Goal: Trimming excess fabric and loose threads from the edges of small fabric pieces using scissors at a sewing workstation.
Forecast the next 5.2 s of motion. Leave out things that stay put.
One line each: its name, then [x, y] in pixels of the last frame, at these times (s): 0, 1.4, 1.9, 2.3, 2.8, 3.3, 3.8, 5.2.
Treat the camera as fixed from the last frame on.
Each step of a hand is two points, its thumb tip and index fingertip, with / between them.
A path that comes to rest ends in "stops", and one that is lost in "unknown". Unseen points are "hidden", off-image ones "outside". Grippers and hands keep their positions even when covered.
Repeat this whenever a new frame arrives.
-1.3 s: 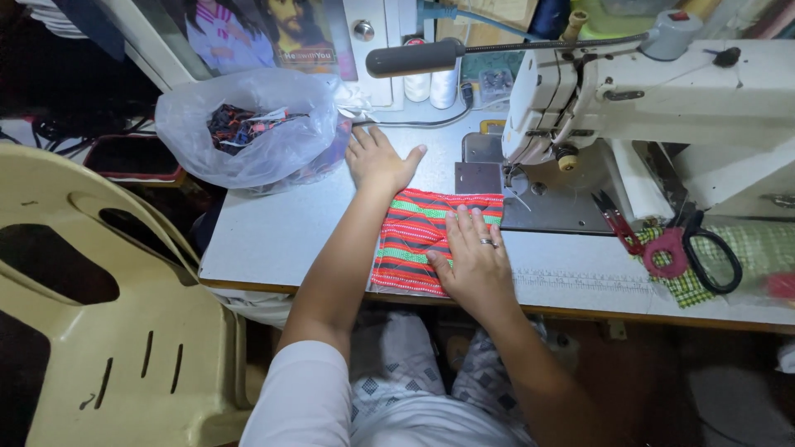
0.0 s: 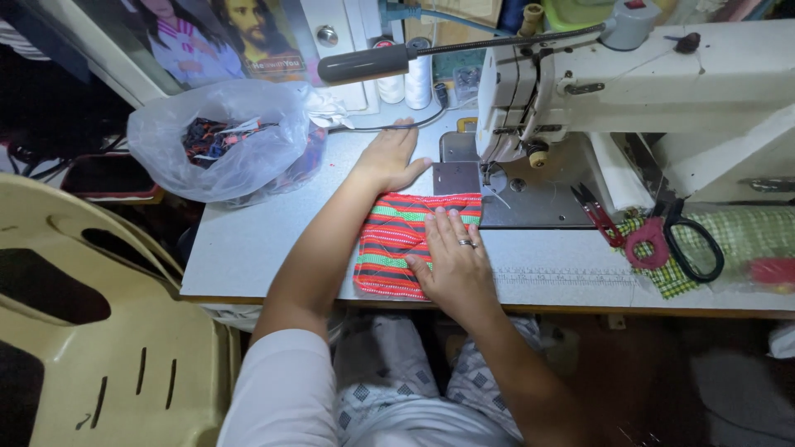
red striped fabric square: [415, 246] [523, 231] [523, 232] [539, 229] [539, 232] [548, 239] stops
left hand: [430, 159]/[415, 128] [387, 272]/[381, 225] [265, 241]/[217, 215] [376, 250]/[333, 205] [439, 264]/[437, 229] [438, 285]/[432, 240] [452, 410]/[453, 335] [212, 156]/[171, 155]
right hand: [405, 257]/[427, 217] [525, 249]/[550, 216] [525, 248]/[551, 215] [539, 241]/[570, 216] [560, 248]/[587, 221] [484, 328]/[449, 324] [462, 318]/[422, 312] [278, 173]/[259, 139]

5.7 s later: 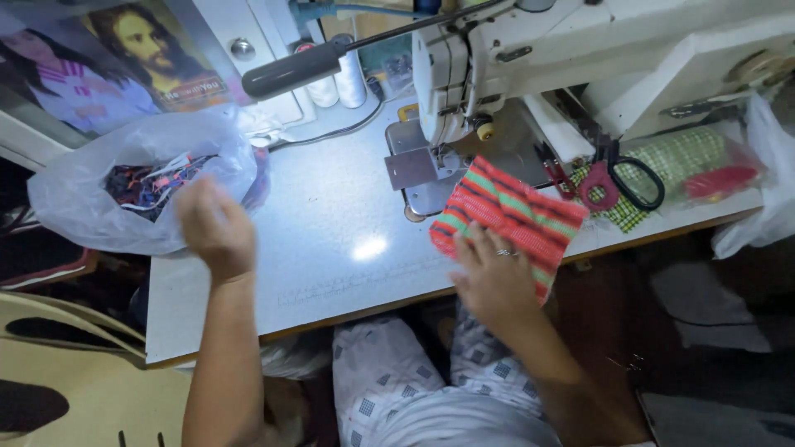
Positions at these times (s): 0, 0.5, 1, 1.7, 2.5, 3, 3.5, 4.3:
red striped fabric square: [509, 223] [374, 254] [377, 230] [363, 206] [385, 209] [367, 223] stops
long white fabric strip: [263, 127] [263, 127] [263, 127] [263, 127] [263, 127] [263, 127] [259, 120] [282, 105]
left hand: [215, 191]/[210, 179] [383, 207]/[369, 188] [378, 219]/[384, 199] [390, 207]/[383, 171] [408, 206]/[394, 163] [256, 137]/[233, 121] [222, 150]/[209, 133] [221, 152]/[207, 140]
right hand: [449, 270]/[456, 233] [428, 211]/[430, 189] [460, 190]/[447, 173] [457, 168]/[461, 157] [458, 163]/[470, 155] [460, 161]/[471, 136] [391, 184]/[384, 174] [318, 67]/[310, 58]

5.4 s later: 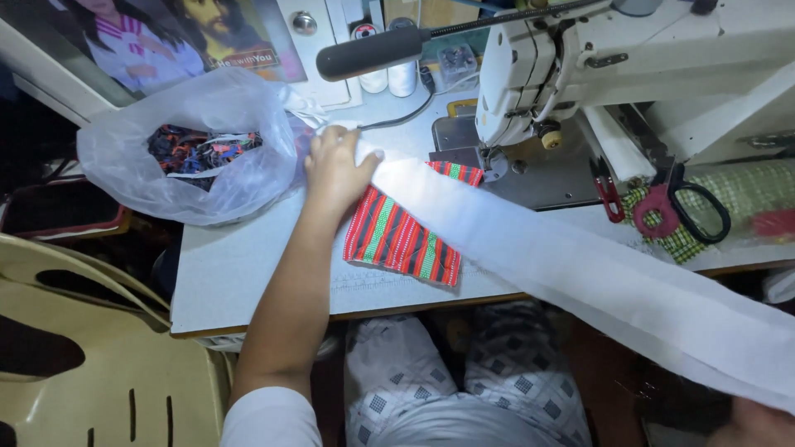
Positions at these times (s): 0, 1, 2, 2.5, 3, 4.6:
long white fabric strip: [571, 267] [571, 267] [564, 263] [546, 273] [489, 246] [569, 279]
left hand: [377, 163]/[361, 138] [367, 135]/[361, 129] [361, 144]/[367, 131] [368, 205]/[381, 207] [422, 174]/[410, 158] [426, 177]/[423, 158]
right hand: [683, 273]/[671, 268] [689, 325]/[682, 320] [648, 279]/[649, 274] [640, 282]/[644, 278] [531, 305]/[543, 269] unknown

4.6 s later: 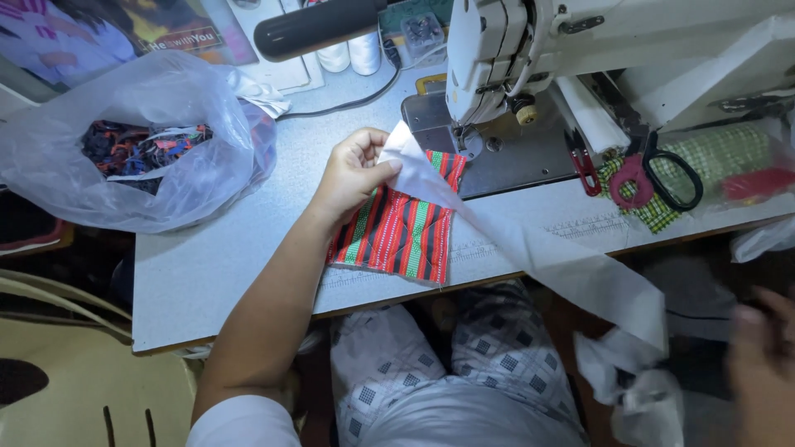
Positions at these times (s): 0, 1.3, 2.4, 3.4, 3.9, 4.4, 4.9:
long white fabric strip: [553, 261] [446, 227] [430, 226] [409, 207] [411, 210] [420, 217] [423, 211]
red thread snips: [583, 163] [583, 163] [456, 187] [409, 179] [409, 177] [413, 179] [421, 147]
left hand: [399, 163]/[395, 143] [376, 177]/[392, 165] [382, 156]/[379, 140] [369, 151]/[364, 136] [372, 155]/[370, 139] [377, 158]/[378, 138] [373, 154]/[372, 143]

